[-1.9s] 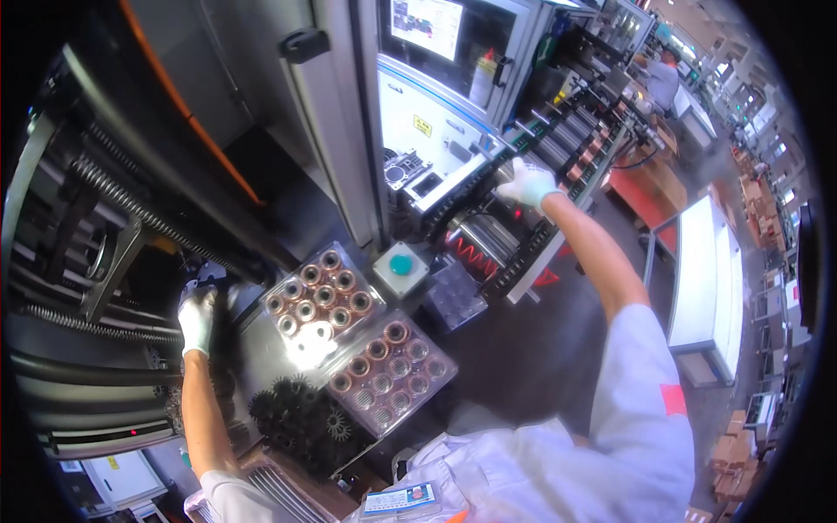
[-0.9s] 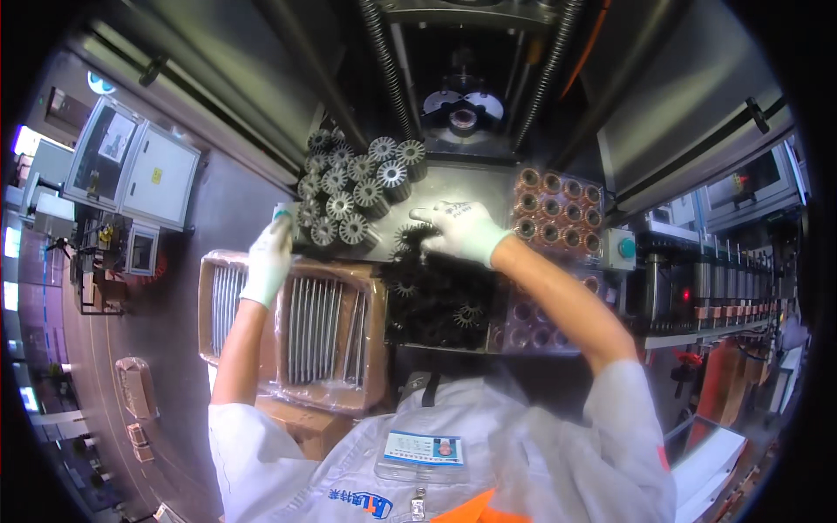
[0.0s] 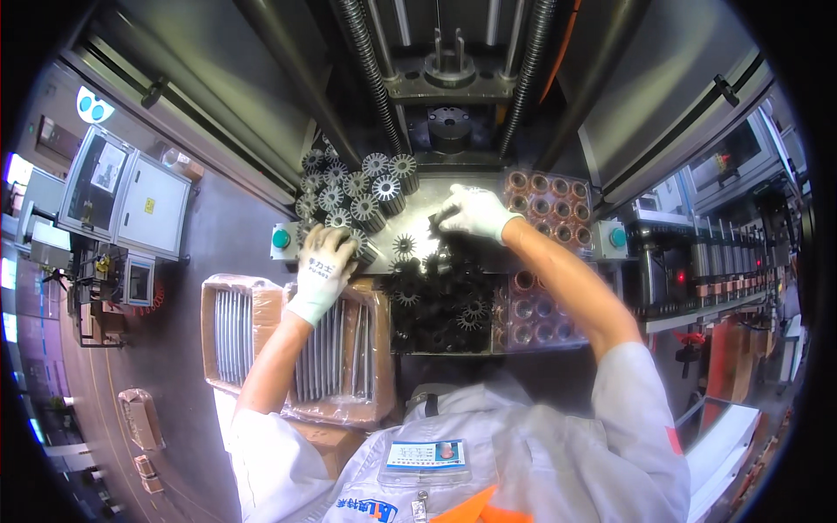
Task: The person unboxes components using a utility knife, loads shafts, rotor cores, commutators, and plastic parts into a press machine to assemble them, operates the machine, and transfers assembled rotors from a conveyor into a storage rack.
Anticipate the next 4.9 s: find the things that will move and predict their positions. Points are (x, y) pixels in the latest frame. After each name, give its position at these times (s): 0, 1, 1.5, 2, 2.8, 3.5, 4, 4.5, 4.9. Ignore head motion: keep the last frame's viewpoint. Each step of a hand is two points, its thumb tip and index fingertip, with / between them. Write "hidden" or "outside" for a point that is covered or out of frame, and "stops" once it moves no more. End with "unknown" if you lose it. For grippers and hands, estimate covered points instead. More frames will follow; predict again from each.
slotted steel rotor core: (335, 243) (403, 146) (439, 68) (435, 107) (449, 105) stops
steel shaft: hidden hidden hidden hidden (346, 343) (402, 124) (415, 17) hidden hidden
black plastic end cap: (442, 222) (452, 93) (450, 105) hidden hidden hidden hidden hidden hidden
black plastic end cap: hidden hidden (443, 234) (441, 226) (452, 87) (444, 93) hidden hidden hidden
left hand: (352, 264)/(355, 245) (405, 166)/(381, 152) (445, 82)/(433, 63) (453, 115)/(439, 94) (354, 348)/(345, 334) (421, 156)/(418, 158) outside/(415, 15) (449, 30)/outside (384, 300)/(378, 269)
right hand: (446, 226)/(442, 215) (465, 92)/(452, 81) (441, 223)/(433, 203) (439, 223)/(440, 221) (464, 83)/(461, 73) (467, 107)/(448, 83) (594, 270)/(591, 253) (657, 225)/(661, 202) (621, 251)/(614, 238)

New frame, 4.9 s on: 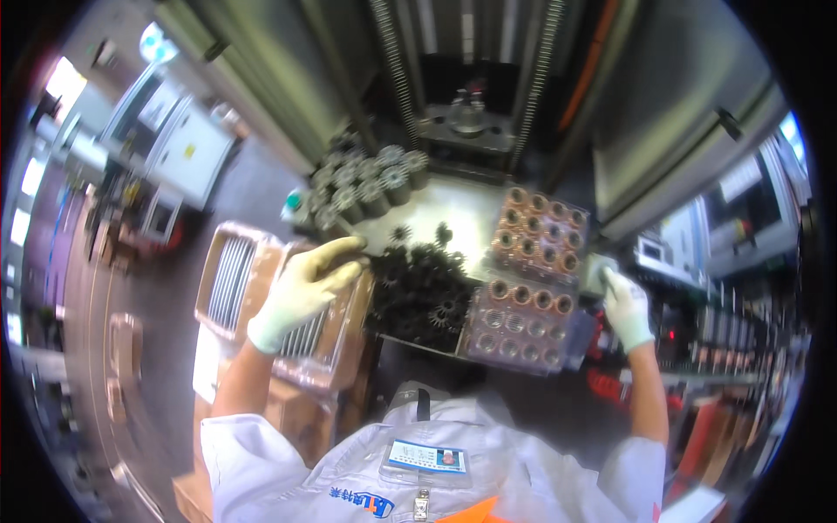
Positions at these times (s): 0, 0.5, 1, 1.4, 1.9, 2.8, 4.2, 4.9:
yellow utility knife: hidden (241, 395) (236, 377) (277, 421) (324, 414) (232, 349) (241, 360) (233, 280)
left hand: (355, 267)/(360, 242) (223, 413)/(215, 401) (272, 429)/(239, 411) (274, 424)/(243, 406) (275, 424)/(254, 404) (279, 435)/(257, 413) (270, 421)/(222, 405) (227, 443)/(213, 431)
right hand: (611, 288)/(606, 273) (488, 322)/(480, 295) (258, 396)/(236, 377) (301, 443)/(272, 422) (340, 415)/(313, 423) (230, 354)/(219, 362) (211, 385)/(213, 382) (210, 401)/(193, 397)

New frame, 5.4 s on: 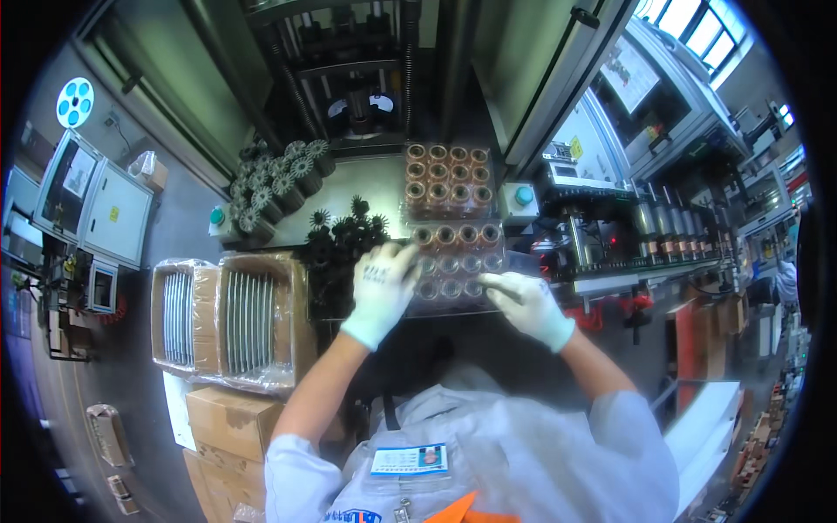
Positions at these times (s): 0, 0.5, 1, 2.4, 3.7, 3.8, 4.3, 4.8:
slotted steel rotor core: (358, 102) (358, 102) (364, 74) (446, 200) hidden hidden hidden hidden
slotted steel rotor core: hidden hidden hidden hidden (253, 217) (259, 200) (314, 117) (357, 68)
black plastic end cap: hidden hidden hidden hidden (363, 72) (345, 60) (364, 91) (356, 95)
copper commutator: (424, 237) (418, 229) (325, 165) (352, 119) hidden hidden hidden hidden
left hand: (416, 268)/(415, 250) (422, 244)/(418, 233) (324, 179)/(323, 169) (352, 133)/(354, 124) (251, 237)/(238, 223) (257, 222)/(244, 209) (310, 131)/(294, 120) (356, 68)/(356, 52)
right hand: (492, 294)/(483, 280) (400, 161)/(397, 137) (348, 81)/(373, 68) (439, 226)/(434, 205) (369, 85)/(364, 73) (362, 61)/(360, 50) (379, 84)/(387, 74) (367, 186)/(360, 174)

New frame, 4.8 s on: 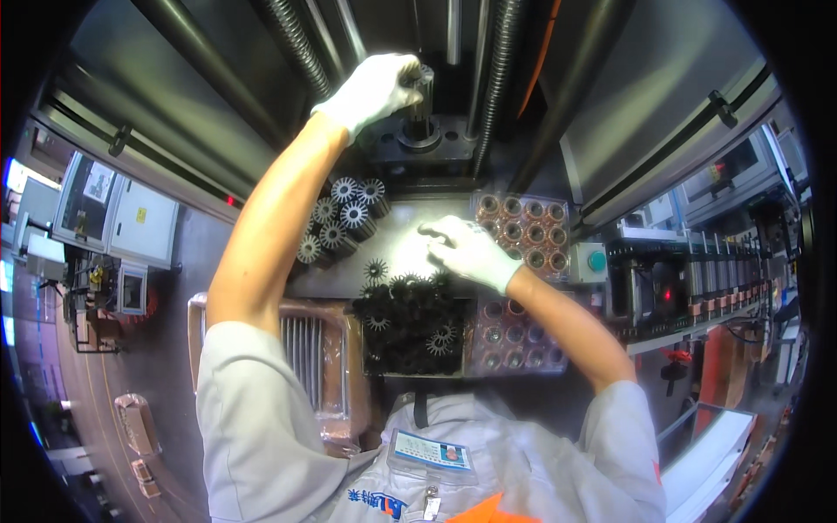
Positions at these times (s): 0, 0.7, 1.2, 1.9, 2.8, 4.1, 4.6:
slotted steel rotor core: (418, 94) (424, 123) (424, 123) (424, 123) (424, 123) hidden hidden
steel shaft: hidden hidden (323, 351) (301, 274) (416, 40) hidden hidden
black plastic end cap: (435, 243) (374, 254) (423, 112) (418, 112) hidden hidden hidden
left hand: (419, 97)/(417, 75) (325, 313)/(317, 304) (331, 345)/(320, 334) (320, 289)/(316, 282) (422, 7)/(424, 24) (665, 452)/(661, 445) (741, 390)/(739, 376)
right hand: (433, 245)/(424, 227) (387, 257)/(375, 256) (438, 114)/(434, 97) (441, 117)/(426, 90) (622, 291)/(625, 264) (676, 442)/(676, 434) (714, 415)/(710, 413)

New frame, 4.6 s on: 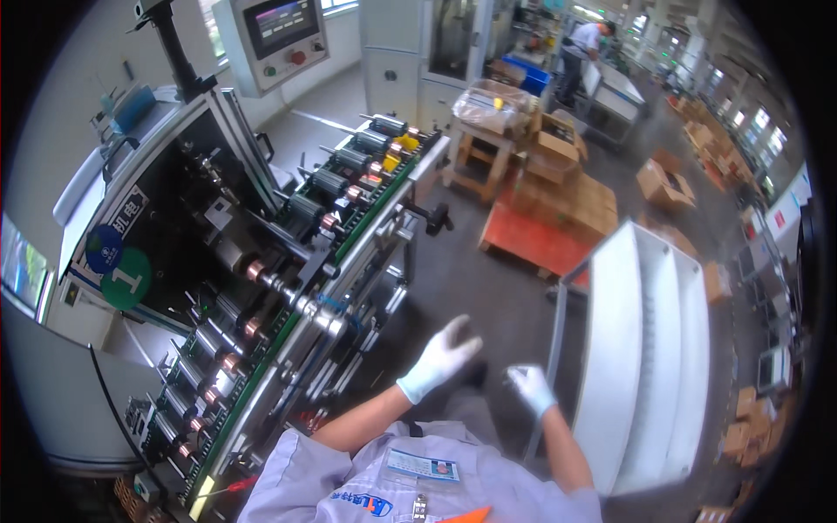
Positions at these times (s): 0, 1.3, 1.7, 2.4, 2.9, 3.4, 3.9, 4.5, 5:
bunch of four assembled rotors: hidden (366, 162) (364, 144) (409, 132) (560, 182) (686, 323) (694, 333) (656, 266) (645, 265)
left hand: (476, 342)/(463, 318) (333, 187)/(333, 196) (349, 153)/(350, 160) (436, 134)/(404, 151) (599, 180)/(573, 201) (694, 301)/(677, 329) (698, 316)/(688, 331) (655, 263)/(651, 268) (635, 257)/(634, 249)
right hand: (511, 371)/(506, 372) (383, 133)/(384, 143) (370, 130)/(368, 141) (432, 118)/(404, 137) (532, 141)/(534, 180) (677, 320)/(663, 337) (693, 352)/(687, 348) (660, 269)/(656, 270) (660, 263)/(653, 278)

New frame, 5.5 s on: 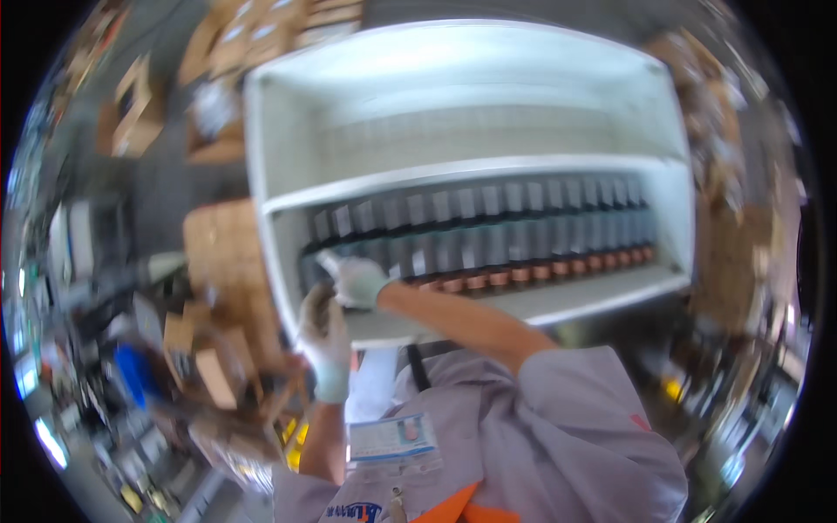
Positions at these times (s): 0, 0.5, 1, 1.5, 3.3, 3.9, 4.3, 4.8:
slotted steel rotor core: hidden hidden hidden (702, 484) (638, 495) hidden hidden hidden
copper commutator: hidden hidden hidden (707, 451) (683, 480) (685, 479) (683, 479) hidden
left hand: (330, 304)/(321, 286) (681, 329)/(681, 317) (717, 390)/(716, 390) (702, 448)/(702, 450) (681, 475)/(680, 476) (683, 473)/(681, 478) (718, 450)/(717, 454) (714, 439)/(712, 445)
right hand: (329, 292)/(326, 261) (685, 333)/(680, 321) (693, 407)/(690, 402) (701, 431)/(698, 431) (642, 489)/(630, 497) (688, 471)/(686, 477) (699, 445)/(696, 447) (707, 454)/(705, 455)

